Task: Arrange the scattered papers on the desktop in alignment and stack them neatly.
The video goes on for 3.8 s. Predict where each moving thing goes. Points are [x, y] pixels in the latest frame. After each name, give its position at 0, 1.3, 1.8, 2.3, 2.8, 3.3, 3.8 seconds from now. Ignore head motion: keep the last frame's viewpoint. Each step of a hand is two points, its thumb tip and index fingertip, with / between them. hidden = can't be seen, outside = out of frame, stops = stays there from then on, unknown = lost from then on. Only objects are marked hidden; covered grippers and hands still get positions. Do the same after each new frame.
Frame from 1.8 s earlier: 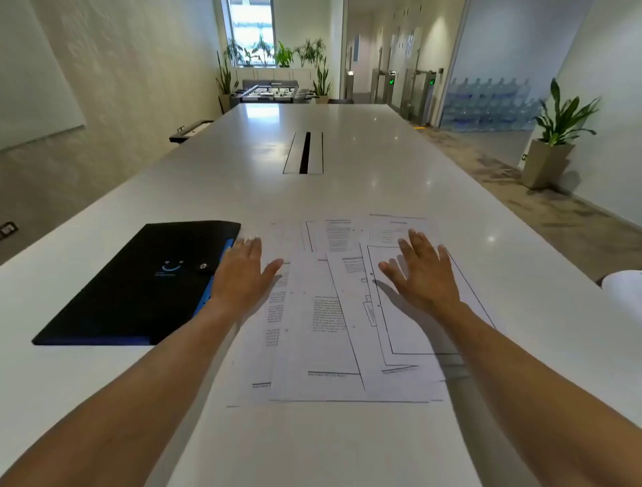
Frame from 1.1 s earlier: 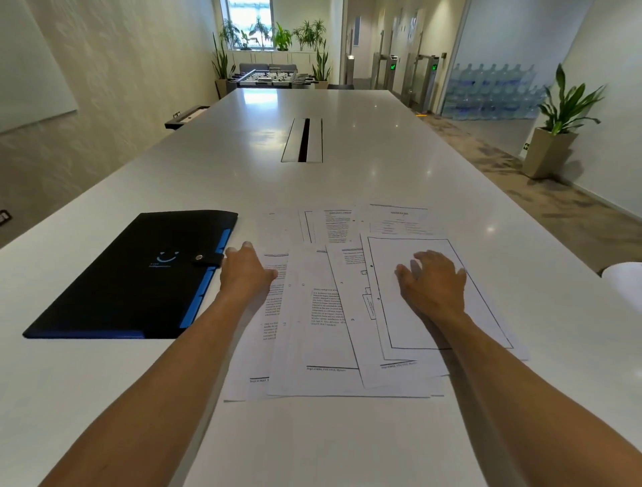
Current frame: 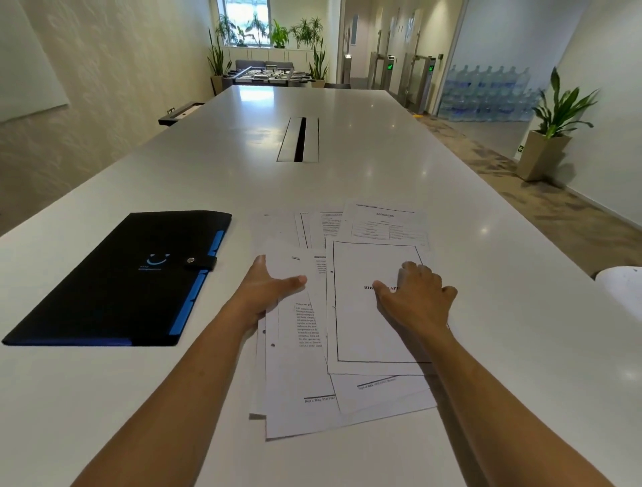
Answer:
stack of white printed papers: [356, 313] [351, 265] [362, 178] [348, 223] [352, 224] stops
left hand: [306, 279]/[285, 261] [305, 236]/[279, 202] [297, 157]/[259, 120] [315, 220]/[305, 196] [308, 229]/[305, 209] [300, 231]/[292, 200] [305, 236]/[293, 213]
right hand: [379, 280]/[406, 268] [396, 247]/[399, 255] [419, 182]/[439, 160] [383, 250]/[401, 215] [390, 241]/[402, 215] [390, 247]/[405, 219] [390, 247]/[400, 223]

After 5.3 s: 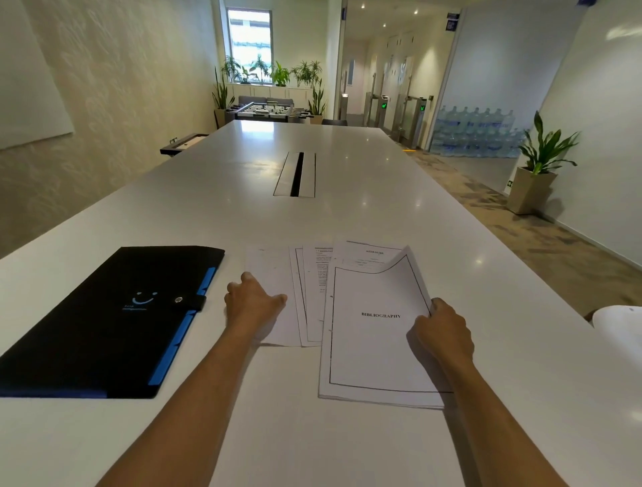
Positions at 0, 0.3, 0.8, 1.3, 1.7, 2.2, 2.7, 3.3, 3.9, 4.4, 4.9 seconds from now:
stack of white printed papers: [376, 319] [367, 323] [351, 331] [325, 339] [334, 335] [342, 306] [323, 320] [328, 304] [338, 230] [332, 244] [330, 247]
left hand: [286, 295]/[250, 278] [285, 290]/[258, 278] [281, 285]/[253, 278] [261, 283]/[252, 283] [264, 286]/[257, 280] [272, 297]/[266, 284] [273, 283]/[257, 286] [284, 304]/[265, 271] [289, 231]/[270, 193] [293, 209]/[269, 185] [303, 192]/[272, 167]
right hand: [426, 324]/[428, 320] [415, 322]/[415, 309] [397, 325]/[397, 322] [365, 325]/[360, 316] [379, 327]/[374, 319] [389, 309]/[388, 301] [369, 311]/[379, 301] [372, 303]/[387, 290] [384, 239]/[403, 208] [371, 252]/[391, 215] [369, 237]/[394, 197]

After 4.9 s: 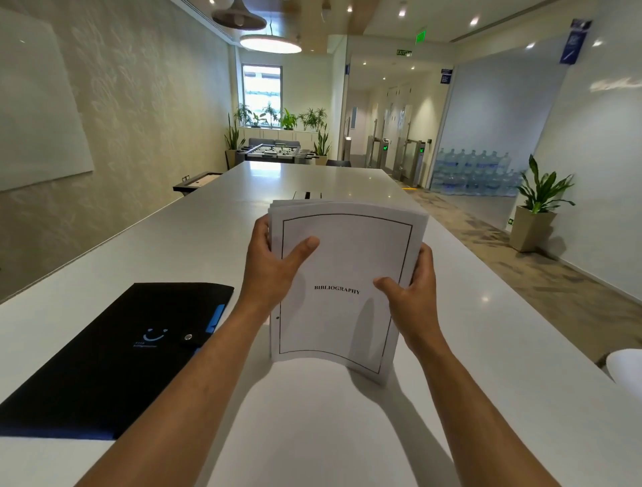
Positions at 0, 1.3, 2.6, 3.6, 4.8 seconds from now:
left hand: [314, 237]/[286, 214] [301, 253]/[294, 247] [283, 286]/[289, 274] [300, 279]/[302, 270] [304, 301]/[298, 297]
right hand: [375, 279]/[398, 242] [379, 290]/[387, 267] [382, 304]/[389, 285] [382, 310]/[384, 290] [390, 316]/[404, 301]

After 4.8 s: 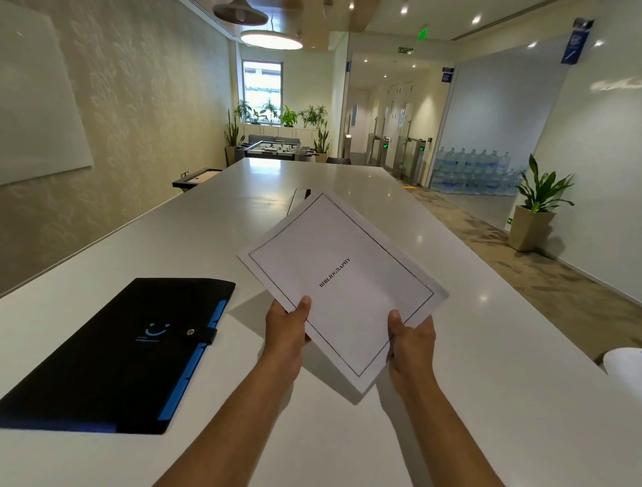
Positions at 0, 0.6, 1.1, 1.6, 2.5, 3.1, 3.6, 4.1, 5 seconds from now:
stack of white printed papers: [337, 275] [347, 304] [344, 302] [345, 300] [344, 300] [346, 297] [345, 271] [326, 272] [347, 285]
left hand: [307, 297]/[300, 293] [287, 289]/[272, 279] [289, 283]/[270, 266] [292, 267]/[287, 244] [279, 284]/[271, 268] [283, 291]/[275, 277] [303, 292]/[295, 288] [291, 277]/[279, 267] [311, 291]/[304, 276]
right hand: [392, 313]/[407, 297] [412, 300]/[421, 280] [405, 300]/[442, 269] [409, 282]/[426, 251] [413, 304]/[420, 283] [412, 305]/[418, 290] [391, 321]/[402, 302] [363, 337]/[385, 314] [382, 307]/[387, 290]

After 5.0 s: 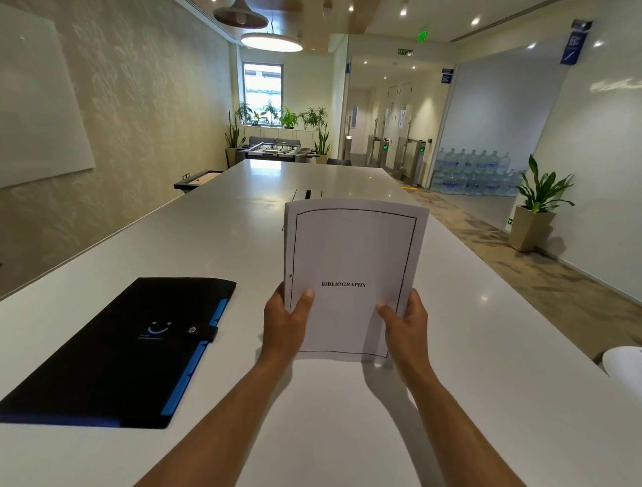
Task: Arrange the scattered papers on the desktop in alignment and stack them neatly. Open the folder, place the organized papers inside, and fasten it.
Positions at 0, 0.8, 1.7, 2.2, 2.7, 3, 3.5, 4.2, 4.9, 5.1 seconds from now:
stack of white printed papers: [345, 283] [343, 338] [341, 346] stops
black folder with blue dividers: [132, 343] [132, 343] [132, 343] [132, 343] [132, 343] [150, 346] [167, 343] [168, 343] [165, 344] [170, 337]
left hand: [310, 289]/[303, 275] [299, 334]/[293, 309] [303, 350]/[297, 326] [250, 323]/[258, 307] [176, 335]/[174, 317] [193, 335]/[191, 317] [217, 335]/[211, 314] [235, 334]/[220, 316] [225, 326]/[230, 304] [228, 315]/[214, 289]
right hand: [380, 305]/[385, 288] [388, 347]/[388, 327] [387, 354]/[384, 349] [328, 327]/[331, 317] [225, 338]/[229, 327] [208, 340]/[215, 331] [221, 330]/[231, 323] [237, 325]/[243, 305] [255, 327]/[244, 329] [262, 325]/[255, 327]

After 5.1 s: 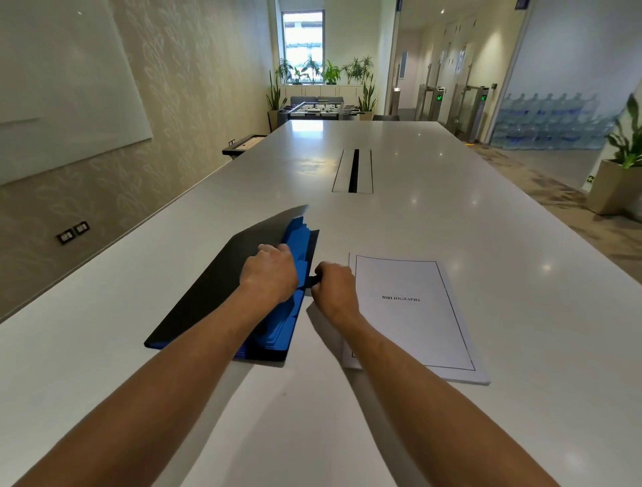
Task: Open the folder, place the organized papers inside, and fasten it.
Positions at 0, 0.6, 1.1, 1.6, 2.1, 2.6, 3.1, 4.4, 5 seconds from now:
stack of white printed papers: [403, 304] [403, 304] [403, 304] [403, 304] [402, 306] [399, 306] [402, 306] [404, 303] [392, 272]
black folder with blue dividers: [241, 289] [263, 281] [270, 283] [266, 291] [274, 292] [272, 292] [273, 292] stops
left hand: [290, 271]/[276, 246] [292, 270]/[275, 224] [284, 251]/[295, 211] [324, 281]/[308, 267] [350, 313]/[321, 275] [347, 312]/[320, 275] [347, 311]/[323, 275] [350, 313]/[323, 277] [326, 285]/[327, 266]
right hand: [322, 282]/[315, 284] [338, 262]/[328, 257] [340, 270]/[338, 258] [408, 280]/[423, 270] [430, 297]/[448, 302] [447, 296]/[453, 302] [445, 294]/[462, 294] [441, 308]/[441, 295] [430, 280]/[436, 259]

